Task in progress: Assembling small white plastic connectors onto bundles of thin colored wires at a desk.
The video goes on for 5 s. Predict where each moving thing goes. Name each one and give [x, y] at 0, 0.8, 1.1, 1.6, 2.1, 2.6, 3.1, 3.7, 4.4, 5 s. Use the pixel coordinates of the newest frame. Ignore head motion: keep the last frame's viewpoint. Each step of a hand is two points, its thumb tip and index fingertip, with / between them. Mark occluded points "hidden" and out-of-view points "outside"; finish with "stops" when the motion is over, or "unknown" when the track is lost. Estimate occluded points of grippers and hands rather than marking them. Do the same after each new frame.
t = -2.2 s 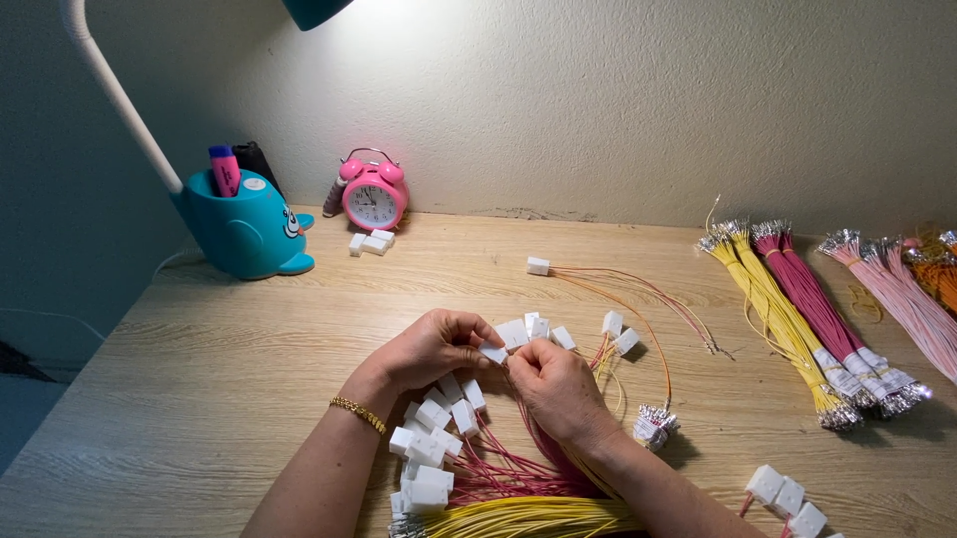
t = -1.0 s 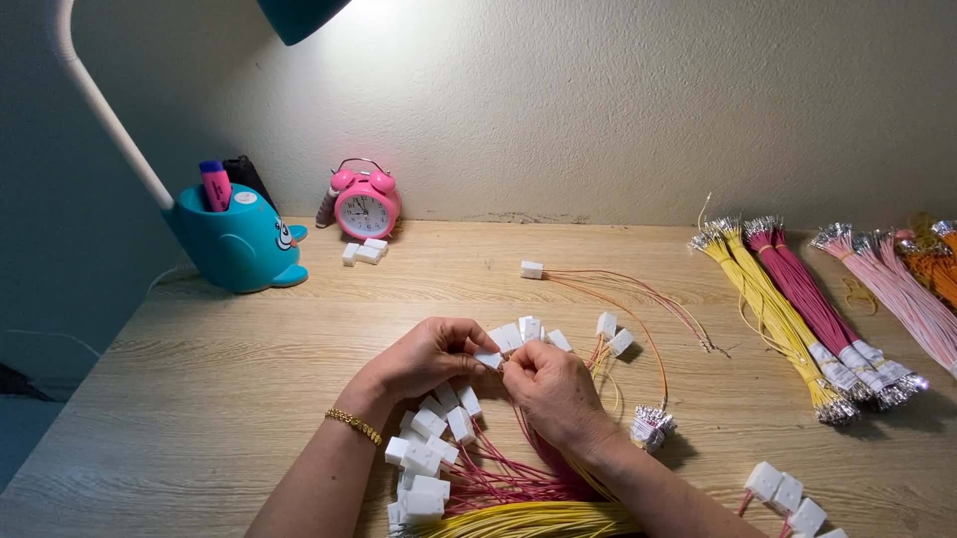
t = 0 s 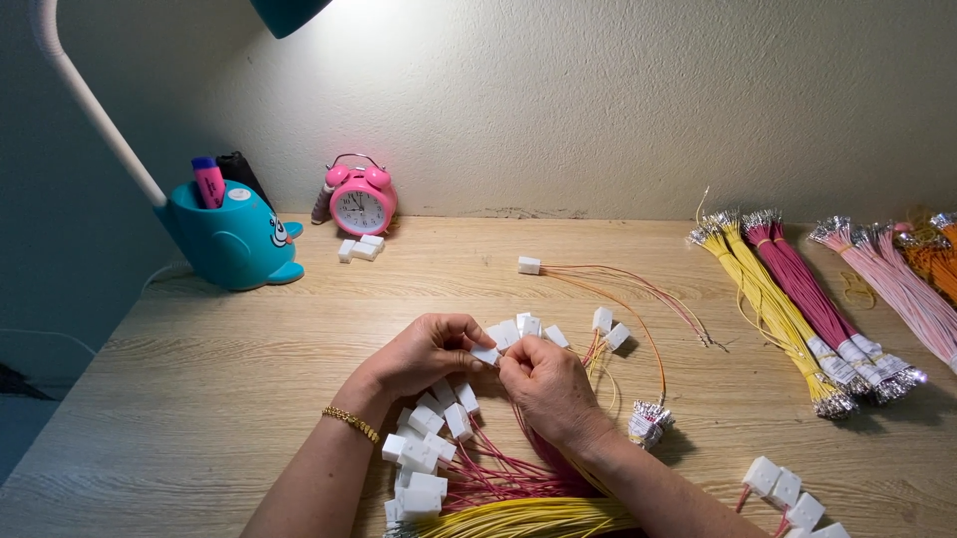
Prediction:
white plastic connector with wires: [484, 354] [484, 356] [486, 354] [487, 343] [500, 343] stops
white plastic connector with wires: [467, 398] [467, 398] [467, 398] [467, 398] [467, 398] [487, 370] [481, 366] stops
thin yellow wire: hidden hidden hidden hidden hidden hidden hidden [463, 506] [493, 374] [506, 372]
right hand: [507, 363]/[509, 380] [509, 361]/[511, 377] [505, 362]/[511, 377] [481, 372]/[476, 366] [475, 429]/[509, 439] [511, 397]/[519, 410] [481, 433]/[486, 439] [461, 507]/[468, 510] [491, 384]/[506, 394] [505, 377]/[522, 396]

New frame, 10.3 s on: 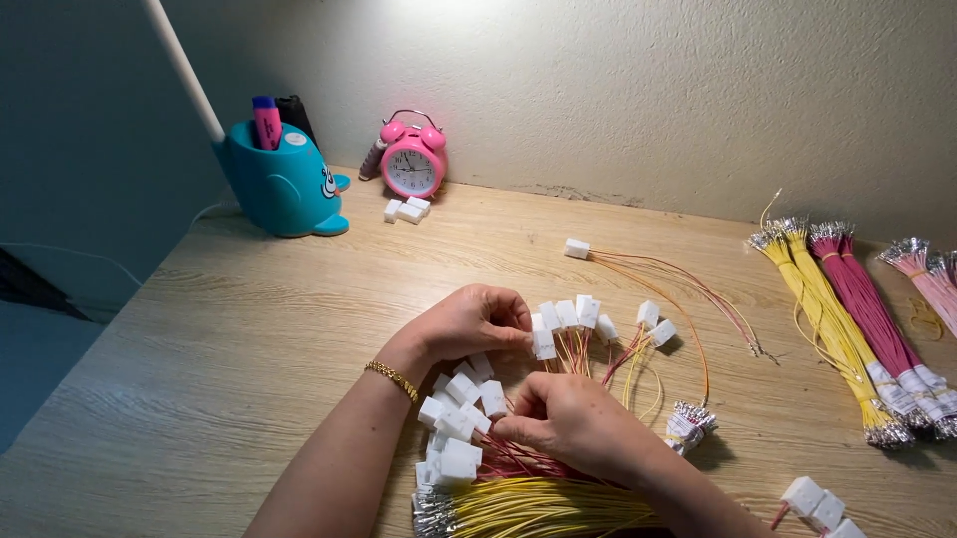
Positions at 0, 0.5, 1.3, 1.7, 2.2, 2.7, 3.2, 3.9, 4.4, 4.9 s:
white plastic connector with wires: [493, 398] [493, 398] [529, 349] stops
thin yellow wire: hidden hidden hidden [504, 483] [505, 470] [506, 456] [514, 414] [559, 359] [555, 354] [552, 355]
left hand: [532, 343]/[526, 338] [531, 342]/[531, 342] [522, 353]/[537, 341] stops
right hand: [493, 432]/[522, 431] [503, 434]/[526, 451] [547, 379]/[551, 384] [509, 487]/[514, 485] [512, 471]/[520, 476] [513, 454]/[517, 458] [517, 410]/[530, 426] [568, 361]/[586, 377] [567, 356]/[581, 369] [560, 354]/[573, 364]

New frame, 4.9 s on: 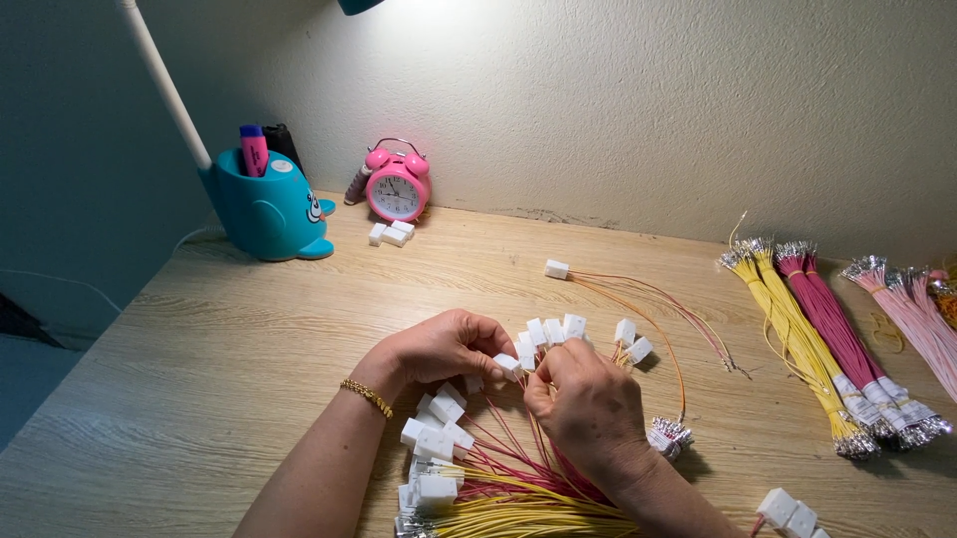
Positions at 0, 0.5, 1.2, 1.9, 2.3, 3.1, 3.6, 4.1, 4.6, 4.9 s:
white plastic connector with wires: [507, 365] [507, 365] [504, 365] [506, 365] [505, 365] [516, 355] [537, 349] stops
white plastic connector with wires: [473, 383] [473, 383] [473, 383] [473, 383] [473, 383] [473, 383] [493, 362] [505, 363] stops
left hand: [504, 378]/[513, 365] [505, 379]/[512, 366] [501, 378]/[506, 365] [503, 377]/[511, 361] [502, 378]/[510, 362] [513, 369]/[503, 352] [498, 338]/[508, 344] [499, 371]/[515, 353] [503, 370]/[511, 353] [498, 358]/[514, 348]
right hand: [540, 374]/[552, 384] [537, 371]/[549, 381] [534, 377]/[537, 387] [527, 368]/[539, 380] [530, 374]/[537, 385] [492, 411]/[503, 414] [520, 380]/[535, 402] [531, 374]/[542, 394] [527, 373]/[535, 389] [521, 371]/[535, 393]

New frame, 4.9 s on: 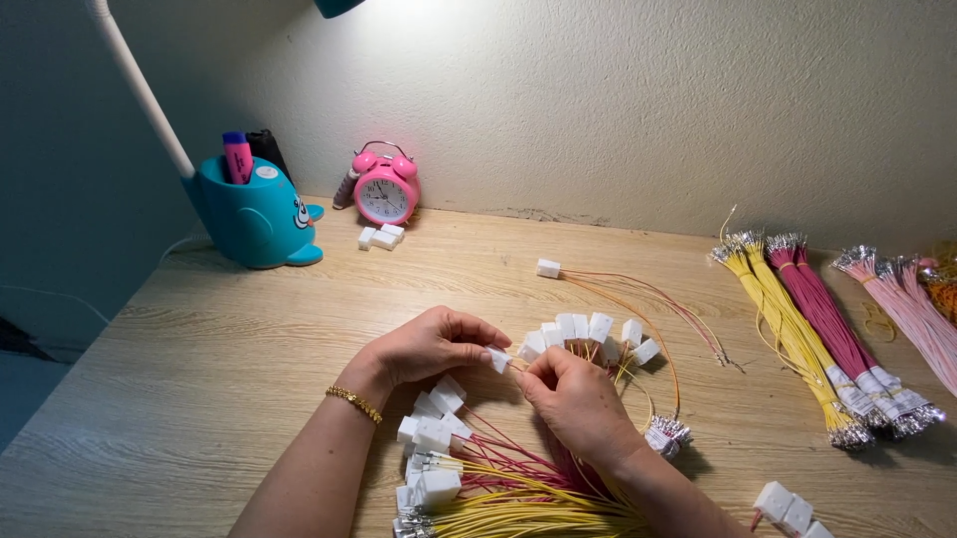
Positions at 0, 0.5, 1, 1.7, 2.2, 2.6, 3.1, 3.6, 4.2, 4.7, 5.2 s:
thin yellow wire: hidden hidden hidden [459, 471] [491, 406] [504, 384] [526, 372] stops
right hand: [514, 371]/[528, 393] [515, 381]/[523, 381] [484, 438]/[494, 443] [469, 478]/[479, 482] [496, 416]/[510, 432] [515, 393]/[527, 410] [536, 383]/[548, 393] [529, 376]/[545, 392] [536, 377]/[547, 399] [536, 380]/[548, 400] [538, 386]/[546, 400]

